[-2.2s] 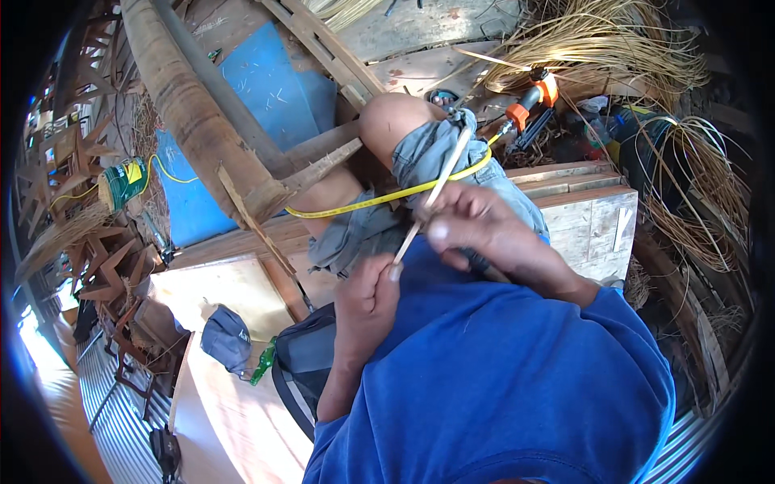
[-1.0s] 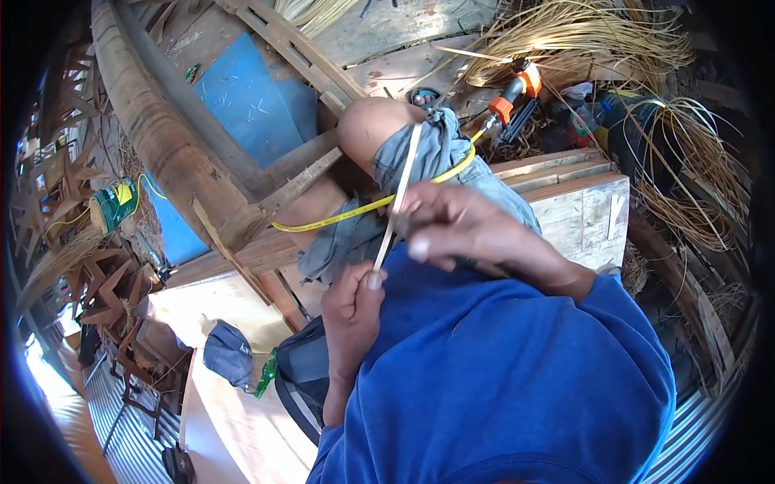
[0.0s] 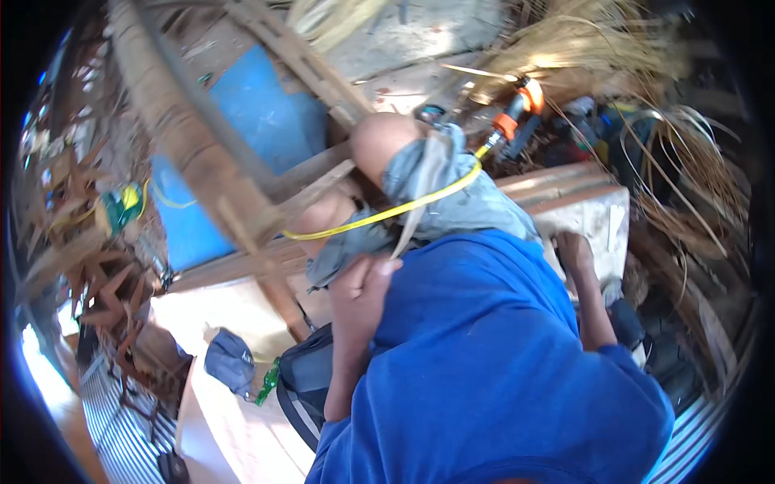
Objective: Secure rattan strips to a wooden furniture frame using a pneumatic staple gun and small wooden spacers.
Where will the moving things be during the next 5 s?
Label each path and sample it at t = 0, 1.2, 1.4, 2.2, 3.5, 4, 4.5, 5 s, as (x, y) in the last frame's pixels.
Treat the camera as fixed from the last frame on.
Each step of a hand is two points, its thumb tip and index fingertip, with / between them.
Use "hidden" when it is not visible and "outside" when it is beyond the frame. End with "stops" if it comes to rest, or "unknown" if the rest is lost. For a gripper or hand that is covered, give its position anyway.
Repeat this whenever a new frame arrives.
thin rattan strip: (414, 218) (282, 225) (286, 226) (264, 264) (258, 262) (246, 291) (240, 308) (246, 314)
wooden furniture frame: (248, 121) (248, 121) (248, 121) (248, 121) (246, 180) (247, 177) (259, 149) (248, 173)
left hand: (390, 268)/(393, 267) (267, 251)/(250, 256) (279, 247)/(266, 251) (243, 287)/(240, 291) (246, 277)/(212, 257) (238, 295)/(227, 275) (226, 308)/(226, 299) (244, 304)/(227, 298)
right hand: (556, 231)/(559, 222) (295, 200)/(296, 202) (295, 199)/(297, 200) (284, 239)/(292, 245) (268, 250)/(281, 251) (253, 280)/(262, 279) (474, 76)/(466, 76) (519, 104)/(518, 113)

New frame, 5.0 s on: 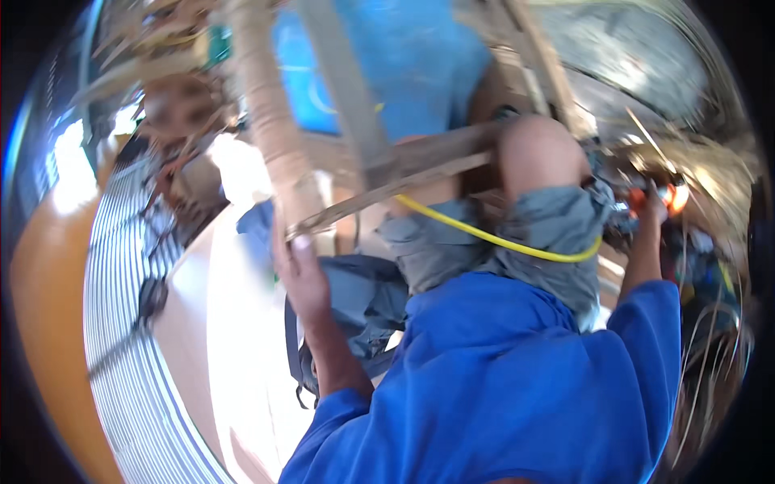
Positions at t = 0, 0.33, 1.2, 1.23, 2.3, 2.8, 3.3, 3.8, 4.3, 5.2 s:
thin rattan strip: (303, 227) (306, 248) (314, 210) (323, 208) (297, 204) (302, 205) (304, 206) (303, 208) (307, 205) (367, 255)
orange pneumatic staple gun: (655, 200) (671, 242) (692, 288) (691, 272) (442, 199) (422, 186) (416, 201) (413, 206) (416, 207) (671, 132)
yellow air hose: (496, 240) (484, 256) (542, 226) (533, 212) (533, 176) (533, 184) (540, 178) (544, 173) (546, 171) (526, 169)
left hand: (307, 219)/(293, 199) (288, 255)/(299, 248) (297, 215)/(285, 217) (305, 216)/(292, 219) (284, 202)/(271, 221) (282, 205)/(275, 217) (291, 210)/(280, 221) (294, 212)/(282, 223) (296, 212)/(279, 226) (287, 214)/(285, 223)
right hand: (663, 193)/(657, 199) (666, 220)/(662, 227) unknown

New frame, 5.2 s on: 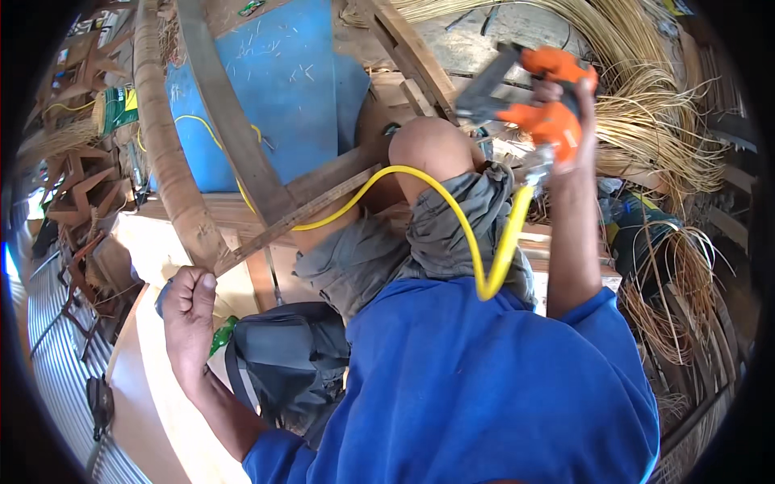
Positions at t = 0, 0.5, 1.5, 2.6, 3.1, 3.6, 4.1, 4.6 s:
thin rattan strip: (298, 295) (348, 312) (388, 249) hidden (403, 239) (425, 208) (448, 207) (468, 213)
orange pneumatic staple gun: (545, 97) (566, 180) hidden (556, 190) stops
yellow air hose: (418, 173) (421, 223) (415, 182) stops
left hand: (207, 278)/(208, 289) (329, 326)/(335, 318) (439, 278)/(433, 264) (98, 454)/(92, 448) (381, 280)/(388, 270) (411, 251)/(417, 229) (417, 256)/(428, 235) (429, 263)/(441, 244)
right hand: (581, 83)/(549, 74) (553, 178)/(558, 171) (521, 180)/(503, 186) (638, 231)/(632, 226) (573, 315)/(568, 314) (532, 344)/(538, 335) (546, 310)/(558, 300) (573, 254)/(560, 238)

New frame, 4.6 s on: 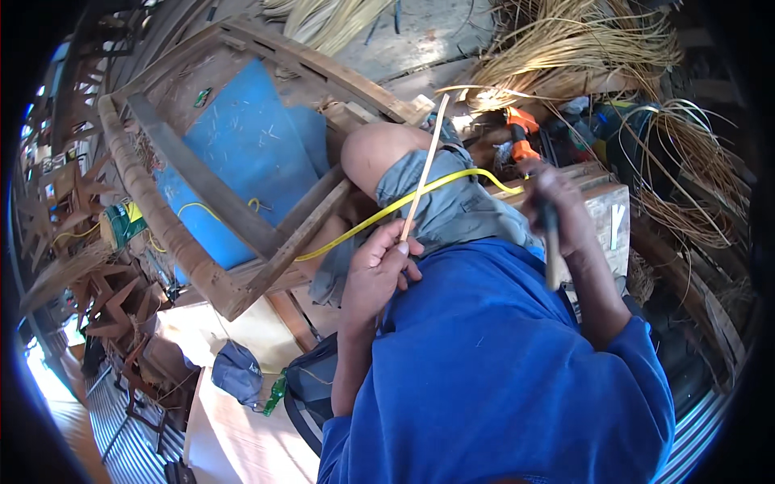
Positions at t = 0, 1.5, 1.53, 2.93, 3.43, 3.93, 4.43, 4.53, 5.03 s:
thin rattan strip: (421, 188) (406, 234) (404, 236) (400, 285) (360, 314) (399, 240) (373, 259) (403, 227) (401, 198)
knife with black-wrapped handle: (550, 230) (418, 269) (418, 271) (411, 267) (500, 197) (406, 253) (487, 238) (415, 246) (466, 247)
left hand: (405, 245)/(412, 225) (391, 307)/(397, 303) (391, 305)/(397, 301) (386, 352)/(384, 347) (360, 361)/(360, 358) (394, 276)/(398, 272) (374, 289)/(378, 292) (394, 261)/(398, 265) (386, 262)/(393, 267)
right hand: (538, 177)/(523, 170) (419, 286)/(413, 266) (415, 283)/(407, 262) (406, 285)/(403, 266) (461, 163)/(458, 161) (399, 265)/(395, 251) (444, 205)/(430, 190) (416, 251)/(398, 227) (415, 241)/(406, 228)

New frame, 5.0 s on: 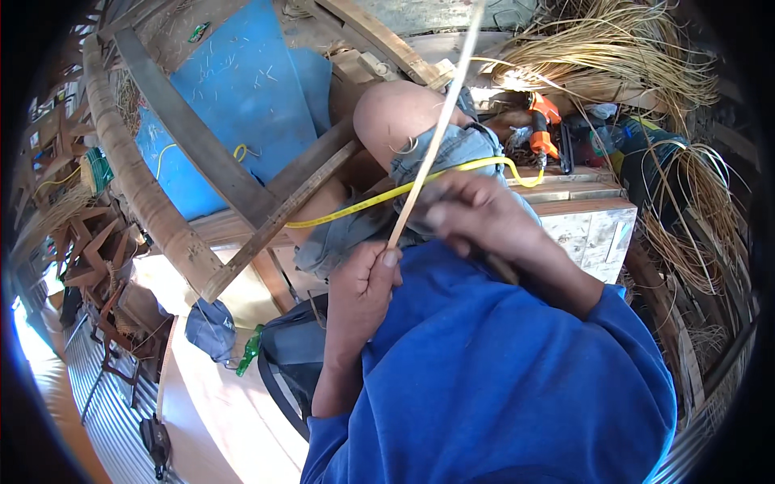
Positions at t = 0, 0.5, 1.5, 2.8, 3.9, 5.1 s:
thin rattan strip: (418, 181) (426, 187) (419, 229) (417, 215) (420, 246) (393, 214)
knife with black-wrapped handle: (484, 254) (425, 242) (455, 274) (409, 250) (466, 256) (576, 229)
left hand: (391, 253)/(397, 257) (405, 256)/(406, 253) (385, 322)/(388, 322) (403, 275)/(406, 281) (396, 310)/(389, 306) (372, 290)/(369, 275)
right hand: (430, 239)/(420, 219) (416, 265)/(408, 244) (418, 263)/(416, 250) (409, 271)/(410, 248) (430, 233)/(427, 221) (577, 203)/(574, 211)

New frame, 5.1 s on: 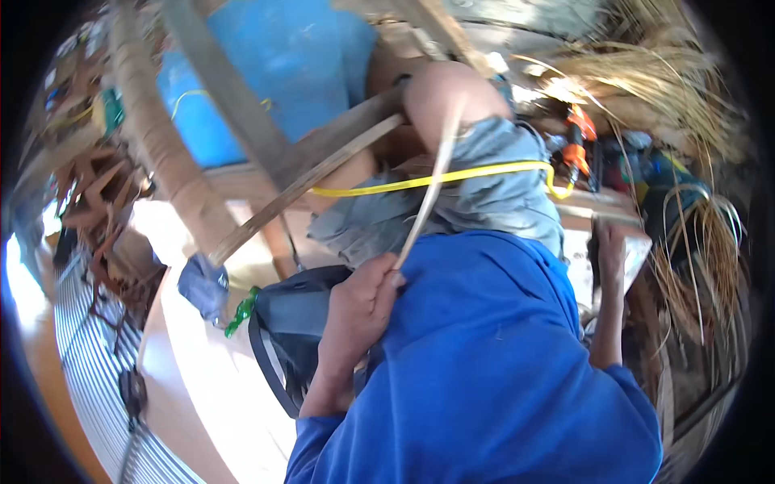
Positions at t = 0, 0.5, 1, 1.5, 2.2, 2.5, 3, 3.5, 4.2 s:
thin rattan strip: (430, 200) (478, 229) (364, 284) (300, 341) (402, 237) (411, 212) (414, 207) (419, 206) (365, 254)
left hand: (395, 275)/(393, 258) (430, 335)/(416, 311) (257, 335)/(267, 327) (208, 435)/(221, 431) (387, 257)/(394, 263) (396, 231)/(395, 218) (405, 221)/(402, 221) (416, 223)/(410, 224) (360, 276)/(355, 275)
right hand: (601, 223)/(595, 230) (648, 134)/(600, 92) (617, 126)/(583, 100) (537, 116)/(521, 114) (424, 198)/(410, 186) (430, 185)/(420, 182) (429, 188)/(416, 178) (435, 176)/(430, 175) (556, 116)/(552, 111)

